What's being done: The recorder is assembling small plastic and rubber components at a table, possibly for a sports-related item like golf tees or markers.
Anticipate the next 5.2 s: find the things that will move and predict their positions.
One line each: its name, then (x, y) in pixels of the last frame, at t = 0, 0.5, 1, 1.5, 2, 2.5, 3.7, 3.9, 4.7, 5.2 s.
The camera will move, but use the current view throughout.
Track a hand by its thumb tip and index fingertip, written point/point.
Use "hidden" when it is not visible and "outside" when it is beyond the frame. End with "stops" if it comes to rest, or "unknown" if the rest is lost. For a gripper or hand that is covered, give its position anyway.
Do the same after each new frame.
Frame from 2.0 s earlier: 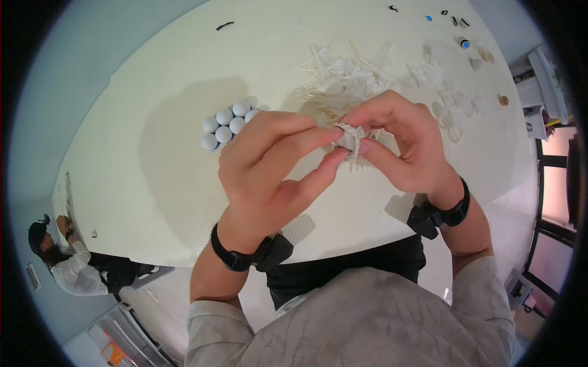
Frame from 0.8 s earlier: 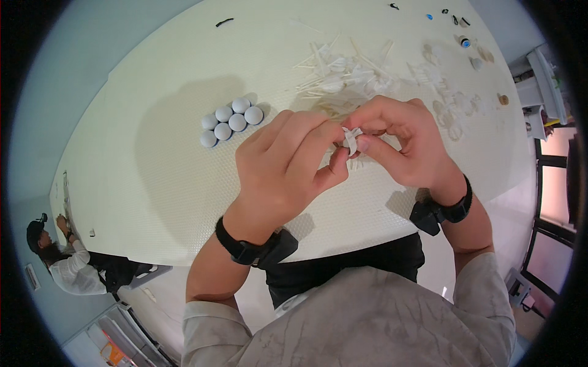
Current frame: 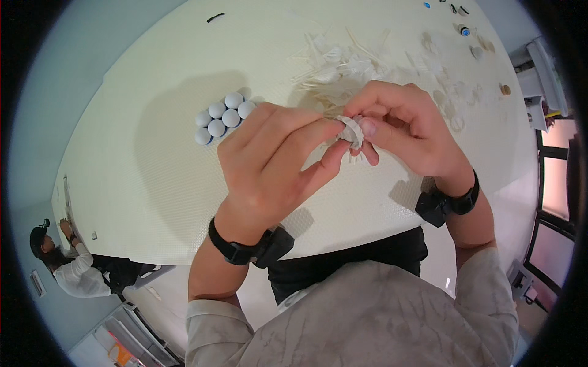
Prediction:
shuttlecock base with peeled white skin and blue sticker: (350, 131) (341, 135) (453, 29) (511, 105) hidden hidden hidden hidden hidden hidden
black-banded shuttlecock cork with blue sticker: (464, 30) (464, 30) (464, 30) (464, 30) (464, 30) (464, 30) (469, 47) stops
left hand: (329, 138)/(331, 124) (321, 134)/(327, 126) (285, 110)/(275, 131) (295, 98)/(275, 131) (284, 95)/(261, 131) unknown
right hand: (364, 122)/(349, 121) (351, 126)/(342, 131) (439, 38)/(434, 20) (509, 96)/(511, 97) (474, 53)/(472, 39) (467, 47)/(470, 44) (466, 44)/(468, 40) (465, 43)/(464, 39) (469, 46)/(473, 47) (457, 12)/(452, 1)

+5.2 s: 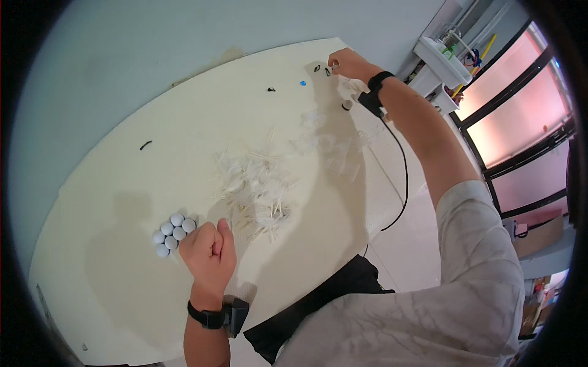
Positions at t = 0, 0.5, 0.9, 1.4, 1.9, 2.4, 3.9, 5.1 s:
black-banded white shuttlecock cork: (334, 68) (360, 111) (361, 117) stops
left hand: (220, 218)/(212, 248) (219, 216)/(210, 247) (216, 214)/(206, 245) (215, 214)/(207, 246) (221, 207)/(209, 238) (217, 209)/(207, 240) (214, 207)/(205, 236) (211, 208)/(202, 239)
right hand: (334, 67)/(329, 59) (362, 107)/(361, 100) (364, 109)/(366, 108) (363, 109)/(370, 107) (393, 98)/(391, 97) (400, 118)/(398, 116) (410, 122)/(407, 123) (406, 128)/(402, 129)

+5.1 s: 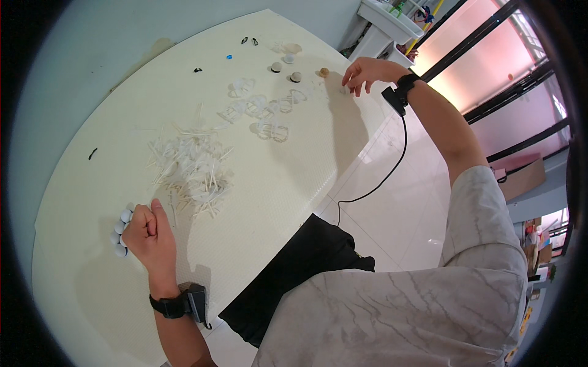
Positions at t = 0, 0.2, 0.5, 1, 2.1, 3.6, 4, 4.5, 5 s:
shuttlecock base with peeled white skin and blue sticker: (345, 89) (341, 92) (341, 92) (345, 108) (343, 90) (344, 90) (343, 83) (342, 85) (204, 198)
right hand: (349, 82)/(346, 84) (348, 81)/(344, 83) (346, 84)/(338, 82) (354, 118)/(346, 97) (344, 86)/(341, 85) (349, 88)/(349, 86) (347, 83)/(344, 74) (343, 84)/(339, 78) (214, 201)/(190, 190)

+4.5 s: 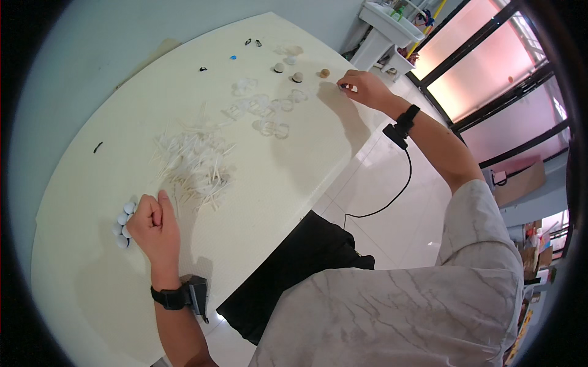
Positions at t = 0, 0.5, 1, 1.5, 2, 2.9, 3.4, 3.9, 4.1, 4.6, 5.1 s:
shuttlecock base with peeled white skin and blue sticker: (343, 87) (209, 189) (202, 186) (209, 190) (218, 197) (201, 187) (202, 190) (203, 191) (202, 192) (198, 191) (197, 188)
left hand: (159, 189)/(154, 219) (206, 204)/(188, 183) (191, 200)/(179, 193) (201, 204)/(182, 194) (211, 208)/(192, 199) (198, 203)/(180, 192) (196, 205)/(180, 196) (198, 205)/(184, 199) (197, 207)/(184, 201) (192, 206)/(178, 204) (193, 206)/(176, 195)
right hand: (344, 87)/(340, 81) (218, 192)/(196, 180) (204, 195)/(180, 178) (212, 185)/(189, 183) (219, 188)/(198, 190) (207, 190)/(189, 176) (207, 188)/(196, 179) (211, 190)/(201, 184) (209, 191)/(199, 184) (203, 195)/(190, 178) (205, 192)/(188, 176)

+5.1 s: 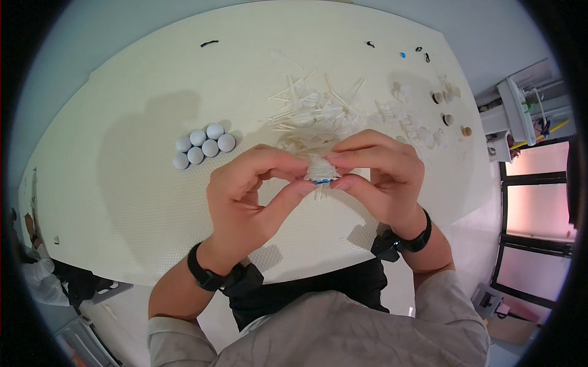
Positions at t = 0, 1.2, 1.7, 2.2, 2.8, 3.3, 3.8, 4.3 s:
shuttlecock base with peeled white skin and blue sticker: (322, 171) (319, 183) (317, 190) (317, 188) (312, 170) (314, 170) (316, 170) (318, 175)
left hand: (305, 187)/(298, 166) (301, 187)/(299, 170) (300, 185)/(306, 174) (299, 181)/(305, 172) (294, 169)/(294, 153) (291, 173)/(295, 155) (292, 167)/(298, 155) (297, 174)/(298, 160)
right hand: (330, 182)/(331, 157) (327, 189)/(326, 171) (326, 187)/(331, 181) (328, 184)/(329, 176) (326, 166)/(317, 151) (329, 158)/(322, 145) (331, 161)/(319, 150) (332, 165)/(327, 155)

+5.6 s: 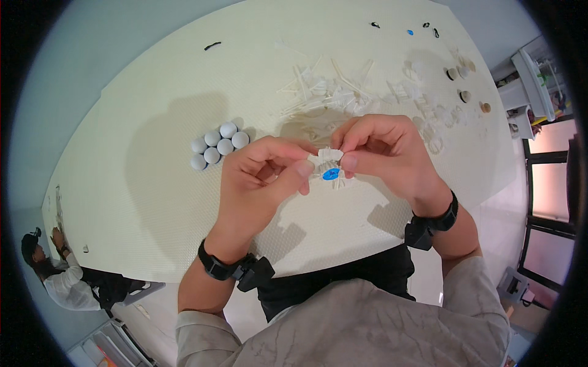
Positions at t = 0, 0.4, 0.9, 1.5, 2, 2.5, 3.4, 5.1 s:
shuttlecock base with peeled white skin and blue sticker: (328, 165) (328, 173) (323, 164) (326, 161) (320, 153) (331, 166) (335, 169) (326, 175)
left hand: (304, 164)/(305, 154) (301, 168)/(303, 161) (299, 164)/(299, 151) (309, 170)/(307, 158) (301, 164)/(297, 156) (307, 175)/(305, 163) (315, 178)/(310, 165) (311, 174)/(305, 159)
right hand: (347, 162)/(344, 152) (346, 165)/(340, 161) (338, 157)/(333, 150) (344, 159)/(339, 146) (339, 157)/(333, 145) (345, 163)/(349, 152) (348, 162)/(348, 151) (340, 173)/(340, 159)

